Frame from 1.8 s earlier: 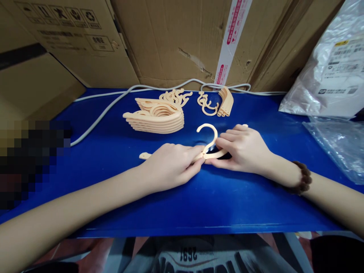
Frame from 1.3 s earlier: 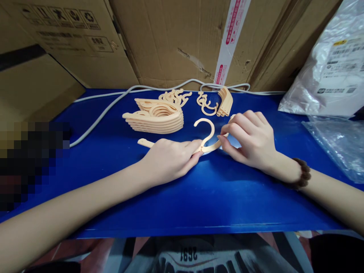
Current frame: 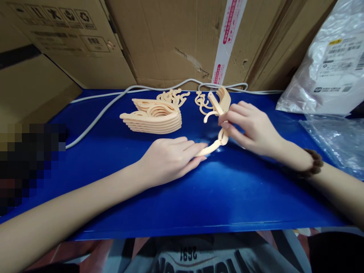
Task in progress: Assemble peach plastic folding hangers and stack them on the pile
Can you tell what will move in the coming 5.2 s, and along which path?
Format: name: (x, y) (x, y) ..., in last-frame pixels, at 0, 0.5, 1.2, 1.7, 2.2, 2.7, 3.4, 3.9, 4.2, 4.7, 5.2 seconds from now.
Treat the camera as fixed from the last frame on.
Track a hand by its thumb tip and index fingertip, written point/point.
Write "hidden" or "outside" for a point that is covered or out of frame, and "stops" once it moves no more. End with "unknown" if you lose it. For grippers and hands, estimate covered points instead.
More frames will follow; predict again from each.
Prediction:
peach plastic folding hanger: (218, 133) (223, 130) (218, 137) (219, 137) (218, 137) (215, 136) (224, 128) (226, 128) stops
small peach hanger end piece: hidden hidden hidden hidden hidden hidden hidden (176, 93) (183, 44) (205, 142) (194, 143)
left hand: (205, 157)/(205, 146) (201, 149)/(201, 143) (197, 146)/(202, 140) (193, 145)/(201, 143) (195, 140)/(205, 138) (172, 78)/(170, 78) (187, 95)/(172, 89) (183, 91)/(172, 89) (192, 17)/(184, 27) (201, 136)/(201, 135) (199, 145)/(190, 148)
right hand: (224, 125)/(220, 128) (235, 125)/(229, 128) (226, 127)/(223, 130) (226, 127)/(223, 130) (222, 128)/(220, 126) (209, 147)/(209, 144) (214, 143)/(213, 140) (214, 143)/(212, 140) (214, 145)/(211, 141) stops

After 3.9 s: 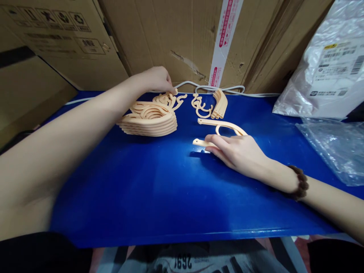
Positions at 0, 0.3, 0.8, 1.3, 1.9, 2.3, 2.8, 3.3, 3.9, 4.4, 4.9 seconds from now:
peach plastic folding hanger: (221, 132) (220, 133) (221, 134) (220, 134) (218, 135) (216, 139) (216, 135) (216, 135) (217, 133) (216, 136) (216, 137)
small peach hanger end piece: (172, 96) (177, 46) (198, 146) (188, 147) (186, 148) (185, 158) (182, 156) (186, 142) (187, 151) (190, 153) (188, 155)
left hand: (179, 94)/(168, 91) (185, 20)/(178, 29) (194, 140)/(195, 138) (193, 149)/(184, 152) (191, 149)/(190, 148) (188, 154)/(188, 152) (188, 152)/(179, 156) (188, 144)/(185, 149) (193, 155)/(182, 155) (193, 157)/(180, 156) (192, 159)/(180, 156)
right hand: (209, 147)/(207, 143) (208, 149)/(207, 144) (207, 150)/(207, 145) (207, 150)/(206, 144) (207, 152)/(205, 146) (206, 156)/(199, 146) (207, 156)/(204, 151) (206, 156)/(203, 150) (207, 156)/(203, 149) (207, 157)/(202, 150) (208, 157)/(205, 151)

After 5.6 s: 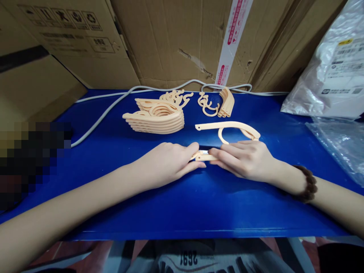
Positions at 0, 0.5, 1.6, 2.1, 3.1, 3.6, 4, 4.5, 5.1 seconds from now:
left hand: (201, 163)/(188, 160) (199, 161)/(186, 155) (202, 156)/(186, 153) (201, 159)/(185, 155) (201, 152)/(192, 154) (199, 159)/(183, 156) (199, 156)/(181, 154) (199, 153)/(182, 151) (199, 153)/(183, 152)

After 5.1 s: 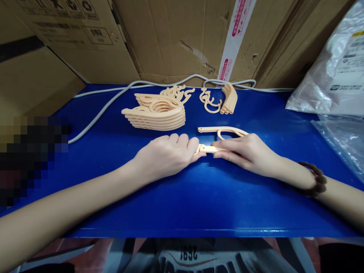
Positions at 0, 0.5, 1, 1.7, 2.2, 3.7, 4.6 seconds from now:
peach plastic folding hanger: (224, 136) (225, 135) (226, 134) (227, 132) (223, 135) (221, 140) (222, 146)
small peach hanger end piece: (197, 149) (195, 152) (193, 151) (193, 151) (192, 158) (192, 152) (182, 148)
left hand: (201, 151)/(184, 150) (200, 152)/(184, 154) (201, 152)/(184, 151) (202, 156)/(185, 154) (202, 160)/(184, 159) (199, 149)/(186, 150) (189, 179)/(190, 180)
right hand: (217, 156)/(208, 147) (217, 155)/(209, 147) (216, 153)/(208, 145) (217, 151)/(209, 143) (218, 158)/(209, 152) (229, 130)/(229, 138) (225, 134)/(219, 130)

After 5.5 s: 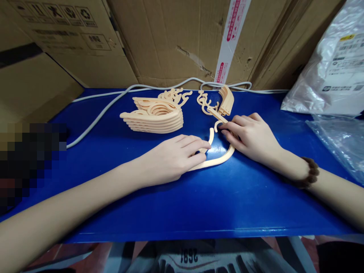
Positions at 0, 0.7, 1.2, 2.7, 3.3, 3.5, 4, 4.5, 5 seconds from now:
peach plastic folding hanger: (220, 143) (219, 141) (219, 141) (213, 150) (211, 159) (203, 161) (203, 159) (203, 150) (201, 148)
small peach hanger end piece: (205, 147) (204, 143) (206, 143) (204, 141) (206, 145) (202, 145) (204, 144) (207, 143) (206, 138)
left hand: (193, 156)/(201, 158) (201, 160)/(199, 156) (200, 160)/(199, 158) (193, 152)/(208, 146) (197, 149)/(201, 142) (200, 149)/(201, 139) (203, 155)/(198, 150) (203, 161)/(203, 146) (206, 162)/(201, 142)
right hand: (224, 132)/(220, 129) (225, 132)/(218, 129) (224, 131)/(218, 129) (219, 153)/(210, 145) (219, 161)/(216, 157) (218, 169)/(212, 166) (220, 154)/(215, 148) (214, 160)/(216, 154) (218, 146)/(215, 138)

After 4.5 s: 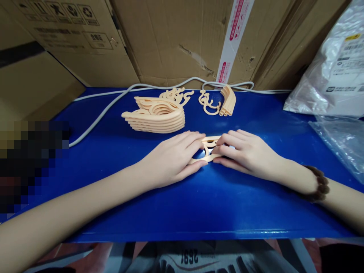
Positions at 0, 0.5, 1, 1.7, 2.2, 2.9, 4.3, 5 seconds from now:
small peach hanger end piece: (209, 143) (208, 139) (211, 138) (211, 138) (211, 138) (211, 138) (210, 136) (204, 140)
small peach hanger end piece: hidden (186, 98) (186, 98) (183, 99) (194, 90) (247, 115) (236, 142) (238, 152)
left hand: (205, 161)/(205, 147) (208, 163)/(203, 142) (210, 170)/(211, 155) (209, 170)/(211, 156) (208, 169)/(211, 158) (206, 166)/(210, 164) (207, 155)/(206, 148) (194, 150)/(203, 150)
right hand: (216, 160)/(218, 155) (220, 146)/(217, 138) (188, 95)/(185, 91) (176, 87)/(179, 93) (204, 83)/(206, 86) (243, 115)/(232, 121) (229, 149)/(232, 155) (226, 154)/(218, 146)

